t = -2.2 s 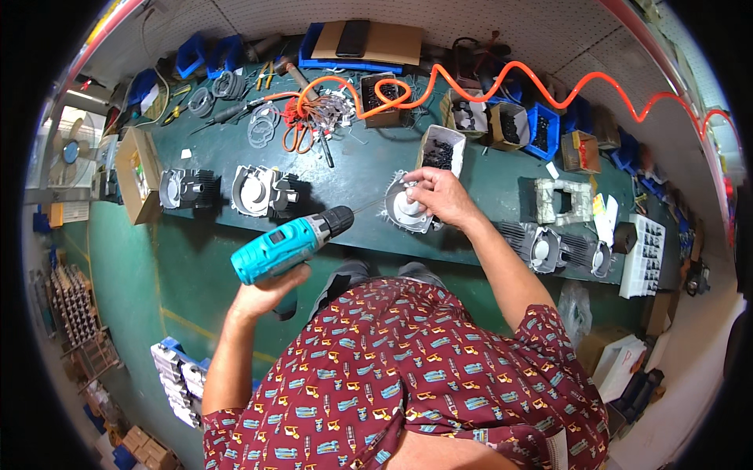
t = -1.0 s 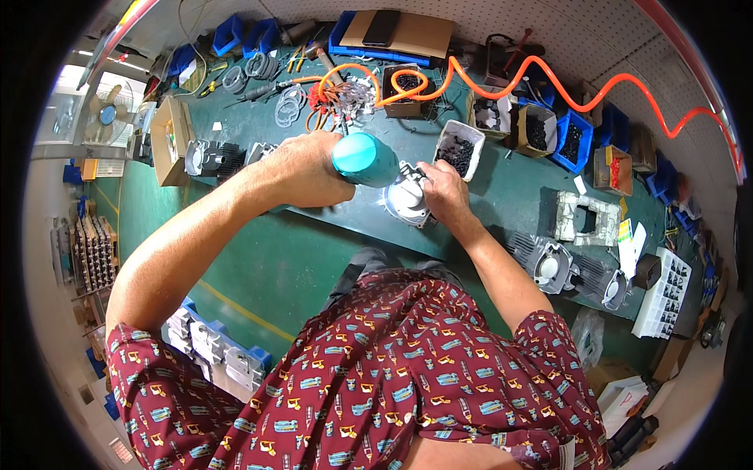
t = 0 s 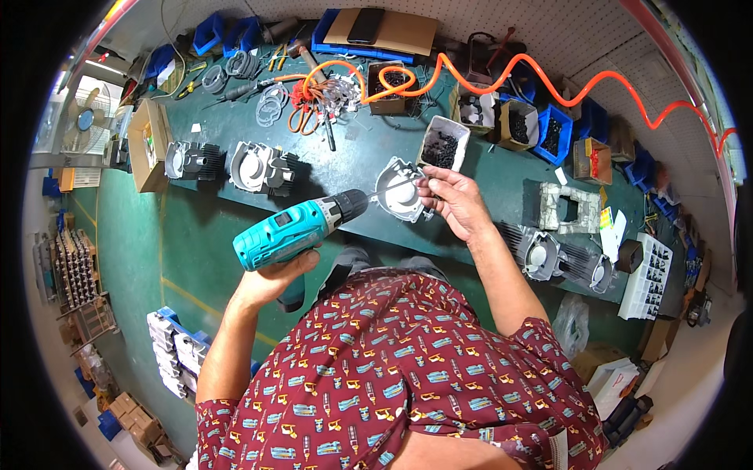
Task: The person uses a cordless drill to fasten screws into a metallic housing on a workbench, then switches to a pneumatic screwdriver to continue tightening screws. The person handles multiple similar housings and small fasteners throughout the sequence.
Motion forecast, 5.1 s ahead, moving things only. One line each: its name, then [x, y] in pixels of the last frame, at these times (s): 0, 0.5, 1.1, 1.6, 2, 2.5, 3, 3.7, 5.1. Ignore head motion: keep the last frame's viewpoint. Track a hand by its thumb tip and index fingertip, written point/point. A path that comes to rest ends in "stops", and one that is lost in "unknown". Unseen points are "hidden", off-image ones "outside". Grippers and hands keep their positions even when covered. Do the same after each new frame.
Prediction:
teal cordless drill: [292, 233] [289, 232] [270, 239] [298, 197] [334, 226] [315, 193] [334, 225] [318, 220] [320, 253]
left hand: [314, 259]/[313, 237] [313, 259]/[314, 243] [290, 263]/[289, 242] [306, 233]/[314, 203] [315, 245]/[321, 219] [330, 229]/[338, 198] [333, 256]/[326, 230] [340, 248]/[338, 221] [334, 272]/[331, 261]
right hand: [433, 181]/[425, 172] [430, 182]/[422, 175] [413, 182]/[405, 171] [417, 177]/[421, 166] [415, 177]/[418, 167] [414, 178]/[414, 171] [410, 176]/[410, 168] [456, 175]/[448, 167] [423, 174]/[430, 166]

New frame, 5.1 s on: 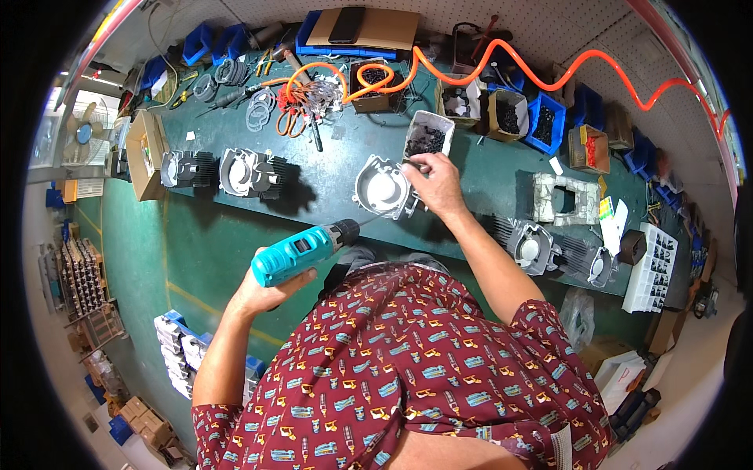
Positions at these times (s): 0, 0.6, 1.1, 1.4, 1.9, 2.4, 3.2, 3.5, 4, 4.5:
teal cordless drill: [300, 253] [326, 245] [364, 237] [343, 236] [296, 287] [251, 267] [177, 231] [173, 224] [170, 212] [177, 192]
handful of small black screws: hidden hidden hidden hidden hidden [435, 138] [268, 175] [260, 167] hidden hidden
left hand: [314, 272]/[312, 261] [329, 269]/[326, 247] [348, 262]/[341, 241] [351, 268]/[339, 245] [321, 308]/[309, 288] [272, 285]/[265, 267] [185, 248]/[187, 234] [180, 241]/[183, 228] [180, 229]/[181, 218] [186, 208]/[188, 190]
right hand: [406, 170]/[414, 162] [398, 174]/[399, 167] [394, 172]/[396, 169] [409, 151]/[409, 154] [428, 155]/[424, 148] [433, 137]/[431, 134] [271, 172]/[271, 167] [261, 167]/[261, 162] [266, 148]/[271, 147] [268, 174]/[270, 154]

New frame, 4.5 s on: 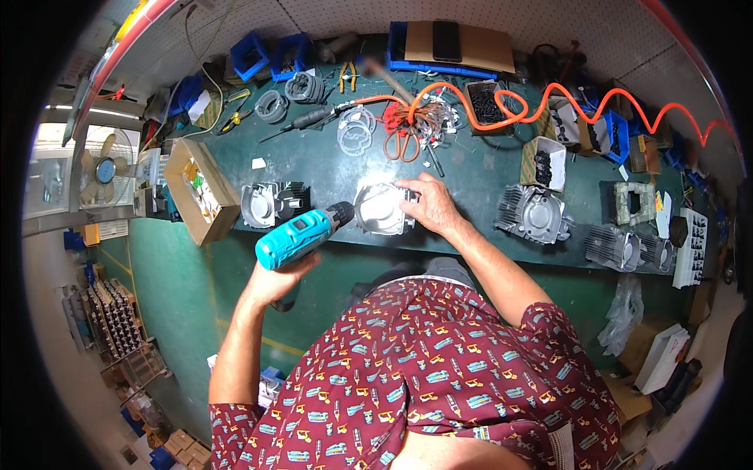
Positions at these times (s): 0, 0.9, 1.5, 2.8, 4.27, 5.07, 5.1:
teal cordless drill: [299, 237] [324, 187] [288, 270] [272, 254] [323, 257] [298, 254] [298, 255]
left hand: [318, 257]/[316, 234] [325, 225]/[324, 196] [311, 292]/[306, 273] [292, 277]/[289, 265] [329, 288]/[320, 271] [324, 277]/[318, 258] [324, 277]/[318, 258]
right hand: [403, 205]/[398, 182] [408, 190]/[407, 175] [417, 190]/[409, 186] [412, 188]/[418, 177] [422, 179]/[419, 170] [426, 173]/[419, 176] [425, 172]/[419, 176]

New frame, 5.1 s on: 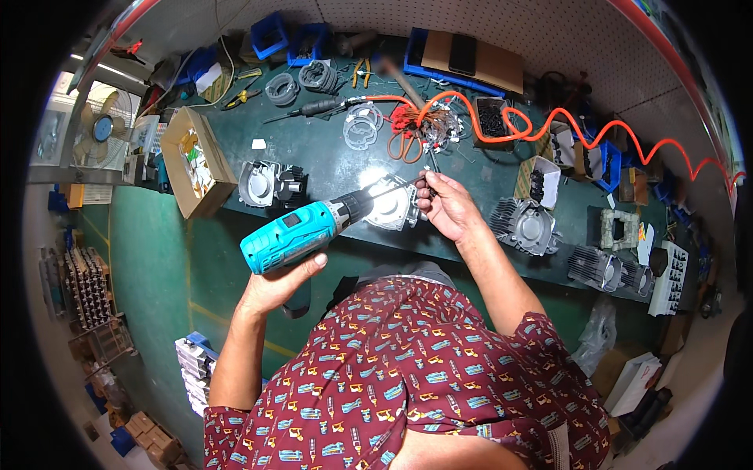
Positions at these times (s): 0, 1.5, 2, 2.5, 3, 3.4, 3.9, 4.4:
teal cordless drill: [298, 235] [316, 176] [321, 182] [304, 230] [306, 239] [293, 242] [342, 217] [367, 236]
handful of small black screws: [425, 184] hidden hidden [439, 193] [436, 200] hidden hidden hidden
left hand: [322, 261]/[317, 242] [306, 208]/[310, 183] [306, 212]/[305, 192] [325, 256]/[322, 235] [326, 264]/[324, 246] [308, 268]/[307, 248] [333, 246]/[337, 223] [337, 251]/[342, 231]
right hand: [430, 173]/[422, 176] [400, 191]/[401, 183] [403, 184]/[404, 178] [442, 177]/[433, 180] [432, 181]/[426, 193] [418, 188]/[422, 184] [412, 191]/[416, 181] [401, 192]/[407, 185]

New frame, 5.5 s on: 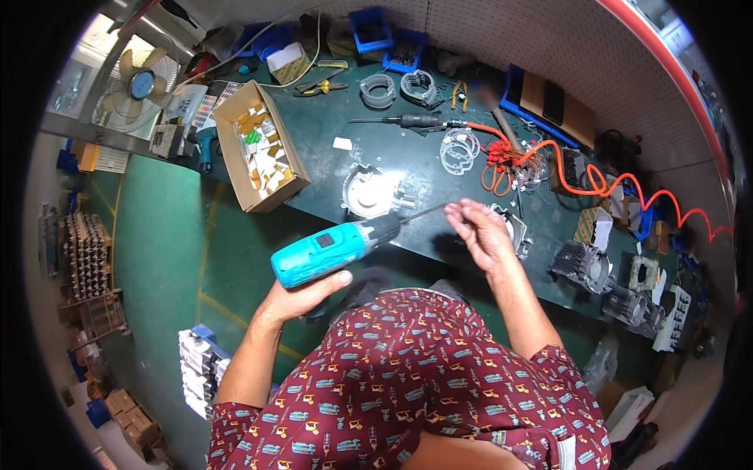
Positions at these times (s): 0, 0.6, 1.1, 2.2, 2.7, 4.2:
teal cordless drill: [329, 251] [268, 234] [261, 243] [302, 223] [342, 138] [261, 227]
handful of small black screws: [460, 211] [399, 204] [395, 209] hidden hidden [392, 180]
left hand: [345, 279]/[343, 254] [283, 258]/[288, 242] [277, 267]/[280, 249] [315, 243]/[311, 224] [332, 174]/[345, 152] [278, 250]/[279, 232]
right hand: [465, 209]/[460, 203] [406, 204]/[400, 196] [402, 209]/[393, 202] [387, 197]/[391, 172] [387, 200]/[389, 173] [401, 178]/[403, 175]

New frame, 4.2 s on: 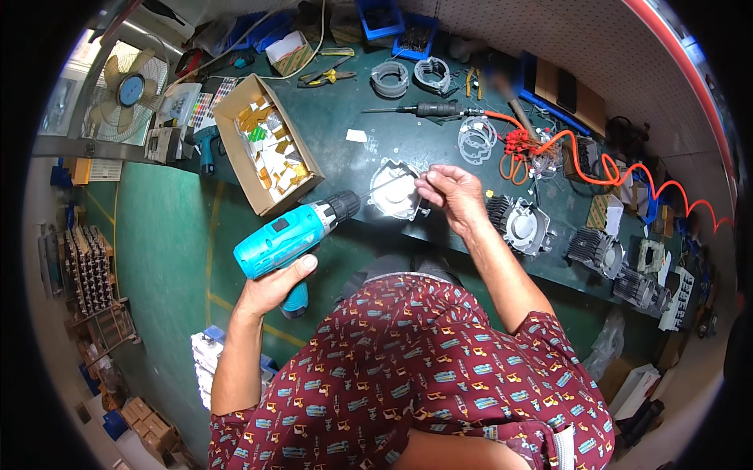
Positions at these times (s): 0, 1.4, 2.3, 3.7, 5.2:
teal cordless drill: [289, 237] [267, 243] [296, 229] [279, 236] [358, 234]
left hand: [312, 262]/[309, 241] [290, 265]/[286, 247] [313, 256]/[313, 229] [306, 260]/[305, 244] [360, 257]/[351, 239]
right hand: [430, 174]/[430, 170] [403, 204]/[384, 158] [400, 190]/[380, 172] [425, 163]/[422, 167] [414, 170]/[418, 173]

